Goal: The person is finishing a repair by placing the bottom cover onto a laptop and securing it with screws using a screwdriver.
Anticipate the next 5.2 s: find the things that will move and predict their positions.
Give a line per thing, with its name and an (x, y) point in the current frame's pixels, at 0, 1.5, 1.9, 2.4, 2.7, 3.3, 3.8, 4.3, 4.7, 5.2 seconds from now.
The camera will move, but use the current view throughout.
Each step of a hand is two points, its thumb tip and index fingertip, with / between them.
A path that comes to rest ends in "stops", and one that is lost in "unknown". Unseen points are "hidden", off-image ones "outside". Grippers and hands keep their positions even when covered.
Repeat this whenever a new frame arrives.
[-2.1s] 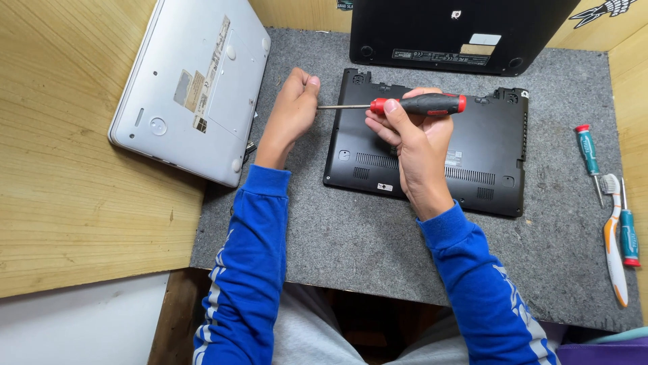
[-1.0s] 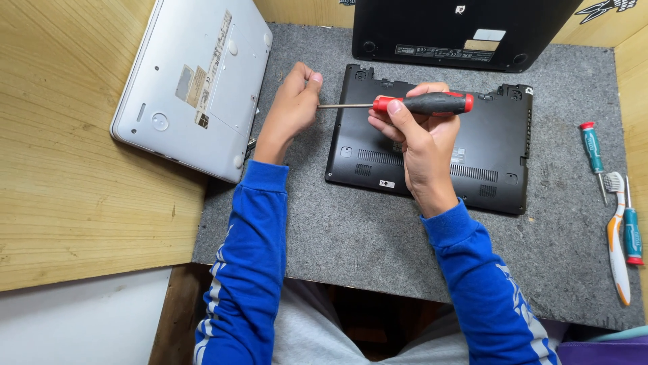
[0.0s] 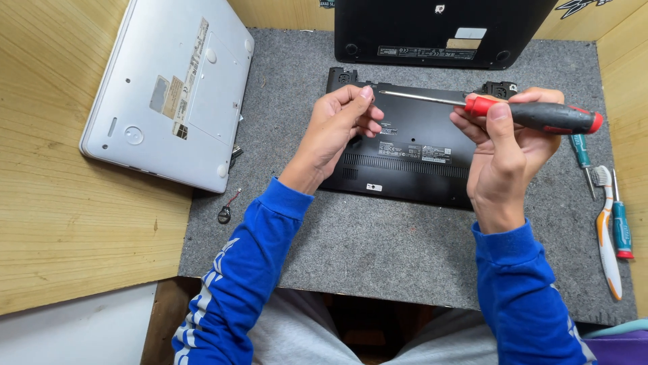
red and black screwdriver: (506, 112) (454, 144) (439, 150) (506, 131) (470, 139) (453, 145) (441, 158) (424, 150) (372, 124) (397, 137)
tiny screw: hidden (362, 98) (358, 96) (373, 135) (371, 182) (364, 185) (358, 185) (357, 186) hidden hidden
left hand: (371, 91)/(370, 107) (359, 87)/(361, 103) (356, 85)/(356, 104) (351, 85)/(354, 96) (368, 163)/(377, 126) (363, 174)/(374, 137) (363, 174)/(371, 139) (371, 179)/(383, 154) (378, 179)/(365, 179) (380, 184)/(380, 173)
right hand: (495, 102)/(519, 100) (435, 142)/(469, 136) (419, 150)/(452, 144) (492, 122)/(515, 116) (449, 132)/(472, 126) (433, 136)/(454, 132) (420, 154)/(447, 142) (390, 152)/(419, 135) (359, 152)/(381, 111) (370, 160)/(380, 135)

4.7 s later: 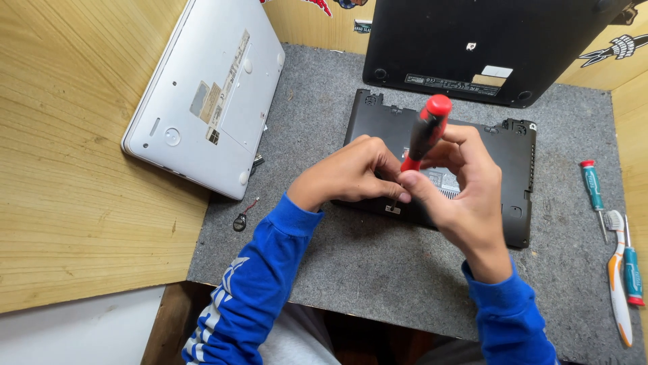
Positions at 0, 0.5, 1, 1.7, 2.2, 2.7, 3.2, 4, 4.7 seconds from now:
red and black screwdriver: (417, 148) (435, 163) (452, 168) (434, 164) (446, 161) (447, 163) (457, 166) (445, 174) (509, 142)
left hand: (412, 202)/(396, 200) (412, 206)/(413, 195) (422, 206)/(414, 200) (419, 205)/(391, 203) (416, 201)/(428, 197) (418, 195)/(418, 195) (415, 194)/(425, 190) (415, 201)/(398, 202) (286, 172)/(295, 163)
right hand: (401, 174)/(427, 136) (406, 182)/(418, 159) (417, 183)/(441, 172) (425, 192)/(423, 136) (425, 187)/(422, 146) (416, 192)/(429, 150) (422, 172)/(444, 168) (397, 178)/(435, 185) (492, 145)/(502, 132)

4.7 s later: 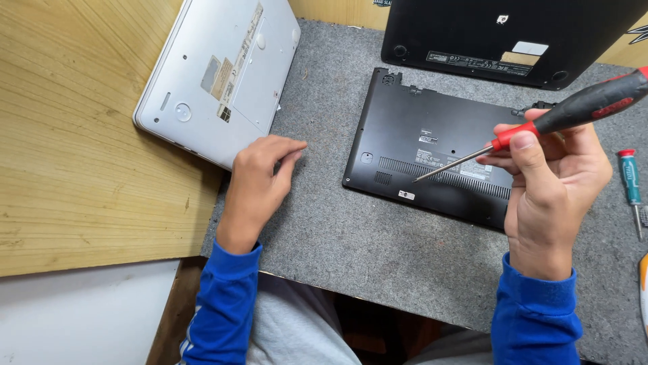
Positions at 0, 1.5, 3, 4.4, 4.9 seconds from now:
red and black screwdriver: (537, 127) (517, 158) (410, 137) (370, 138) (358, 132)
tiny screw: hidden (389, 131) (339, 179) (336, 180) hidden
left hand: (297, 154)/(306, 146) (388, 119)/(385, 138) (347, 170)/(355, 126) (342, 163)/(348, 150) (351, 166)/(351, 168)
right hand: (517, 129)/(530, 116) (485, 147)/(514, 144) (380, 139)/(402, 129) (340, 145)/(362, 135) (344, 152)/(351, 99)

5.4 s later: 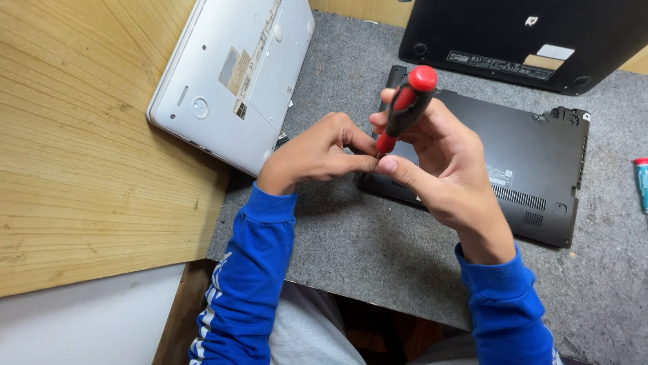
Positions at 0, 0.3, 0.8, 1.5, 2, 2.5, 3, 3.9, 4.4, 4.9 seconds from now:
red and black screwdriver: (395, 126) (385, 146) (398, 146) (378, 119) (518, 116) outside (635, 162) outside outside outside
left hand: (386, 168)/(373, 177) (377, 180)/(381, 177) (379, 181)/(378, 185) (372, 165)/(375, 168) (321, 102)/(330, 82) (337, 121)/(328, 124) (341, 114)/(333, 118) (518, 122)/(507, 142) (520, 136)/(510, 158) (534, 151)/(517, 164)
right hand: (379, 162)/(388, 98) (349, 166)/(389, 151) (372, 150)/(396, 151) (356, 134)/(392, 141) (485, 106)/(521, 105) outside outside/(640, 151) outside outside outside

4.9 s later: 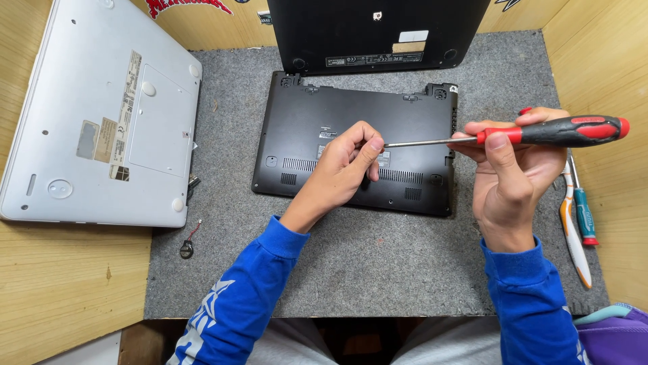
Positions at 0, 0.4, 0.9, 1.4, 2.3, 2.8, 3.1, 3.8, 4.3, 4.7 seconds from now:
red and black screwdriver: (516, 135) (514, 137) (513, 142) (526, 141) (525, 143) (533, 144) (532, 145) (534, 147) (529, 146) (512, 155)
tiny screw: (385, 145) (384, 148) (385, 155) (391, 147) (391, 150) (396, 153) (395, 151) (397, 158) (395, 160) (387, 162)
left hand: (382, 141)/(377, 155) (382, 142)/(376, 155) (384, 142)/(380, 155) (387, 153)/(387, 148) (387, 152)/(386, 162) (392, 155)/(391, 164) (391, 156)/(391, 163) (395, 163)/(395, 165) (392, 163)/(391, 166) (386, 164)/(386, 165)
right hand: (490, 133)/(529, 122) (487, 135)/(525, 124) (484, 139)/(524, 126) (501, 135)/(538, 125) (500, 137)/(541, 127) (505, 137)/(547, 124) (504, 138)/(541, 125) (505, 141)/(545, 125) (503, 140)/(541, 130) (483, 156)/(514, 140)

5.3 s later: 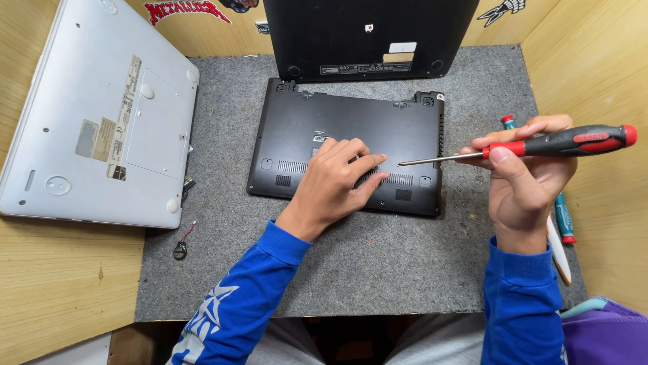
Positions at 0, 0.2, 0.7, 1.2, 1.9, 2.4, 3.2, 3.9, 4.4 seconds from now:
red and black screwdriver: (521, 148) (548, 167) (526, 173) (520, 176) (522, 177) (524, 177) (524, 174) (523, 176) (547, 181)
tiny screw: (399, 164) (421, 171) (403, 170) (401, 173) (402, 174) (402, 173) (401, 174) (401, 175) (421, 191)
left hand: (385, 173)/(382, 159) (396, 184)/(394, 172) (401, 182)/(399, 168) (396, 175)/(399, 174) (398, 179)/(400, 176) (397, 178)/(401, 175) (399, 180)/(400, 171) (396, 177)/(398, 176) (399, 181)/(405, 160)
right hand: (495, 150)/(523, 134) (525, 165)/(557, 153) (500, 172)/(535, 164) (494, 173)/(529, 165) (495, 175)/(528, 167) (499, 175)/(534, 167) (500, 171)/(533, 165) (496, 172)/(531, 165) (526, 175)/(557, 166)

